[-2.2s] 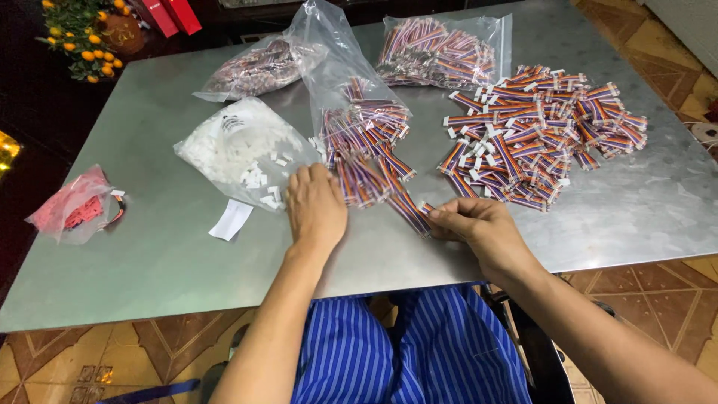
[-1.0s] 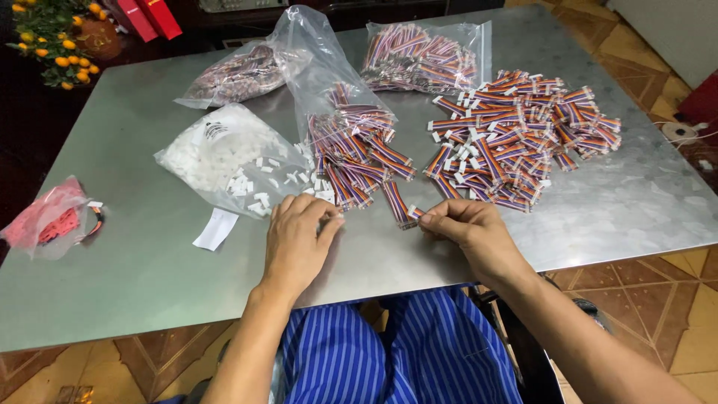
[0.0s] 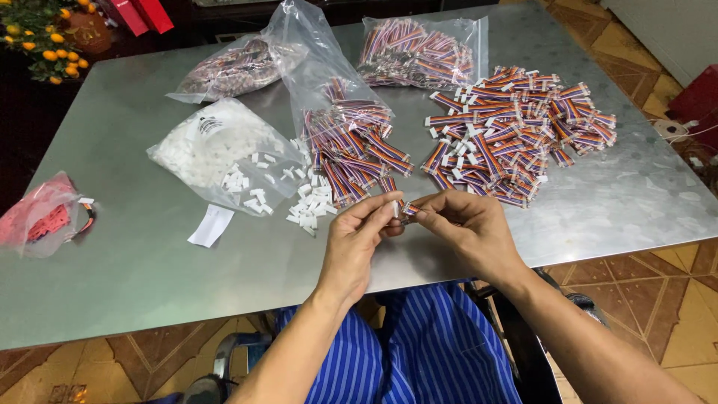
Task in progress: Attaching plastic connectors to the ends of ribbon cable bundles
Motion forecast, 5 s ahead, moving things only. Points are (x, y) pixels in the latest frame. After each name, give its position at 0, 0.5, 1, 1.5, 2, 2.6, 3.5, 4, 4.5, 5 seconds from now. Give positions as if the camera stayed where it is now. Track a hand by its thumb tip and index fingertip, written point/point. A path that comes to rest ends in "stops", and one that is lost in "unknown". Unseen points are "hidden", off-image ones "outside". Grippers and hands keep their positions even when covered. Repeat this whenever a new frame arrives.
striped ribbon cable: (411, 210) (408, 215) (411, 217) (416, 221) (412, 220) (411, 219) (410, 221) (409, 216) (409, 217) (401, 224)
left hand: (393, 206)/(398, 194) (394, 208)/(401, 196) (396, 210)/(402, 200) (399, 224)/(406, 205) (400, 225)/(407, 208) (402, 223)/(408, 206) (402, 221)/(406, 204) (399, 215)/(404, 199) (397, 209)/(402, 201) (398, 210)/(400, 225)
right hand: (417, 217)/(418, 221) (411, 220)/(415, 225) (416, 221)/(415, 228) (416, 222)/(420, 232) (413, 220)/(416, 227) (407, 229)/(414, 230) (410, 221)/(412, 226) (412, 219)/(414, 223) (411, 217)/(412, 222) (402, 219)/(401, 227)

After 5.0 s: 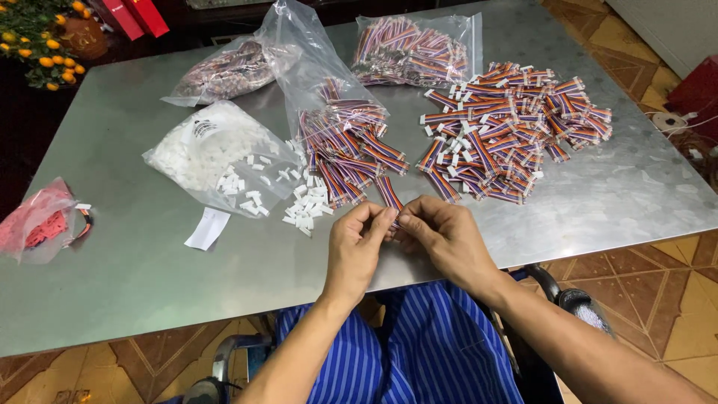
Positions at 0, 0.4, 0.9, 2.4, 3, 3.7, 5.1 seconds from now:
striped ribbon cable: hidden hidden hidden (402, 187) (407, 189) (406, 243) (409, 198)
left hand: (393, 209)/(395, 224) (385, 202)/(389, 224) (391, 205)/(393, 229) (364, 203)/(365, 198) (405, 225)/(409, 227) (404, 213)/(401, 210) (336, 214)/(331, 212)
right hand: (397, 217)/(396, 226) (393, 220)/(396, 225) (397, 220)/(398, 230) (395, 202)/(399, 186) (395, 218)/(399, 216) (388, 233)/(394, 240) (404, 199)/(404, 203)

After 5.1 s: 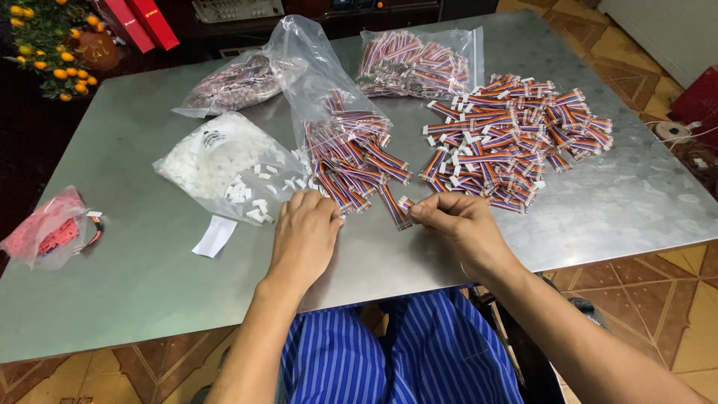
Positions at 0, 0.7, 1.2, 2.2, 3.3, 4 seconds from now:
striped ribbon cable: (412, 208) (408, 212) (406, 213) (414, 219) (408, 221) (399, 222)
small white plastic connector: hidden (394, 204) (398, 206) (405, 214) (400, 216) (396, 217)
left hand: (340, 223)/(335, 221) (390, 205)/(391, 197) (394, 205)/(397, 196) (400, 220)/(403, 202) (397, 220)/(400, 204) (395, 208)/(399, 210)
right hand: (407, 209)/(407, 213) (413, 214)/(413, 218) (410, 214)/(410, 218) (413, 218)/(416, 230) (407, 220)/(408, 229) (398, 226)/(404, 232)

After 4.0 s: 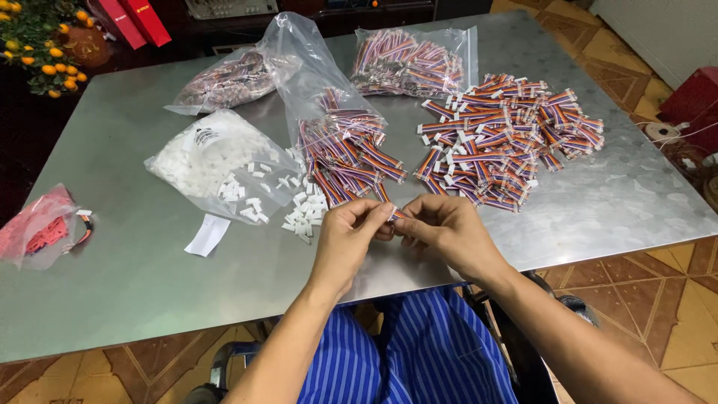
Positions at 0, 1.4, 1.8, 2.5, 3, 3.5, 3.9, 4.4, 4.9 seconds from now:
striped ribbon cable: (381, 193) (381, 193) (381, 193) (381, 193) (396, 187) (398, 194) (414, 203) (413, 234) (401, 255)
left hand: (391, 205)/(395, 207) (380, 205)/(383, 227) (381, 207)/(384, 229) (356, 205)/(357, 201) (371, 210)/(365, 203) (394, 230)/(395, 232) (399, 241)/(402, 247) (397, 227)/(392, 217) (396, 224)/(396, 227)
right hand: (393, 223)/(399, 229) (390, 228)/(390, 234) (393, 227)/(393, 238) (397, 184)/(406, 176) (388, 186)/(394, 190) (383, 220)/(389, 223) (396, 229)/(399, 232) (389, 232)/(398, 241) (380, 248)/(391, 255)

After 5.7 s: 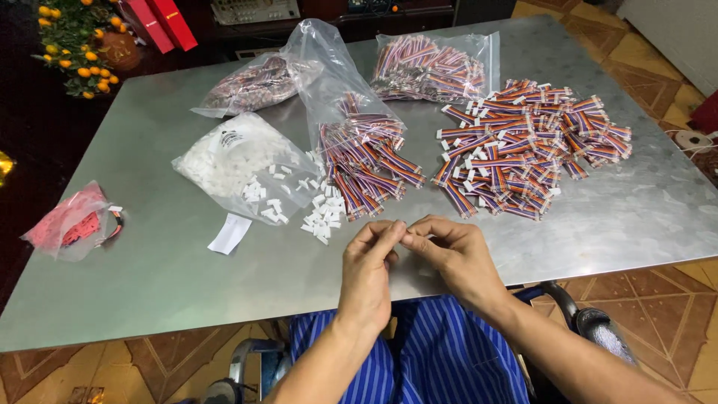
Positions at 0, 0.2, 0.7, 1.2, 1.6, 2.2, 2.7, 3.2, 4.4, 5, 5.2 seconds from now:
striped ribbon cable: (405, 233) (412, 224) (423, 214) (419, 219) (413, 223) (417, 227) (424, 228) (417, 231) (411, 229) (410, 232) (405, 230)
small white plastic connector: hidden hidden (347, 229) (392, 216) (403, 216) (409, 223) (415, 224) (410, 226) (404, 226) hidden hidden
left hand: (401, 222)/(401, 231) (414, 230)/(401, 225) (347, 237)/(344, 226) (389, 215)/(395, 209) (398, 215)/(403, 206) (404, 219)/(408, 212) (409, 230)/(413, 214) (405, 232)/(410, 216) (405, 218)/(410, 217) (406, 223)/(410, 235) (403, 214)/(411, 231)
right hand: (398, 236)/(402, 247) (411, 223)/(414, 234) (417, 217)/(419, 224) (419, 224)/(420, 229) (416, 227)/(418, 232) (422, 227)/(422, 236) (427, 231)/(427, 240) (420, 228)/(421, 235) (406, 239)/(410, 241) (410, 231)/(409, 240) (405, 229)/(404, 239)

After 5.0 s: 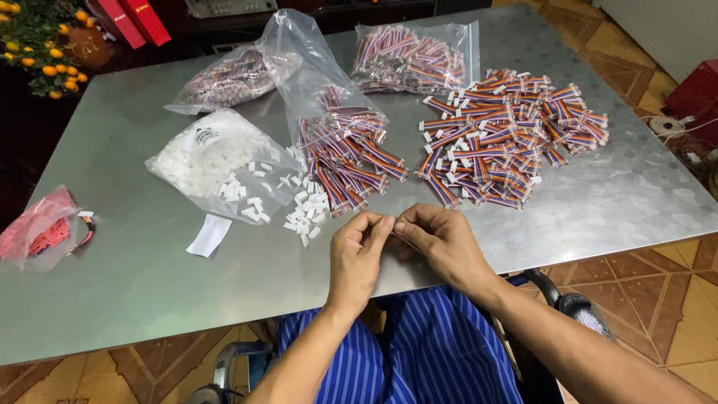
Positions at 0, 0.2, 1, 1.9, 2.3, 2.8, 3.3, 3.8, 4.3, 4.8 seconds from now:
striped ribbon cable: (388, 166) (388, 166) (388, 166) (388, 165) (397, 188) (411, 220) (402, 260) (398, 233) (414, 201) (406, 210)
left hand: (390, 216)/(395, 229) (387, 208)/(395, 225) (381, 214)/(383, 233) (371, 210)/(371, 202) (390, 222)/(392, 220) (407, 246)/(409, 251) (395, 222)/(393, 222) (395, 224)/(396, 228) (328, 243)/(312, 223) (362, 222)/(352, 203)
right hand: (395, 224)/(394, 233) (389, 223)/(389, 233) (387, 232)/(384, 240) (388, 170)/(393, 161) (387, 214)/(390, 215) (398, 217)/(402, 222) (385, 246)/(392, 253) (389, 246)/(398, 256) (410, 202)/(413, 210) (406, 212)/(408, 217)

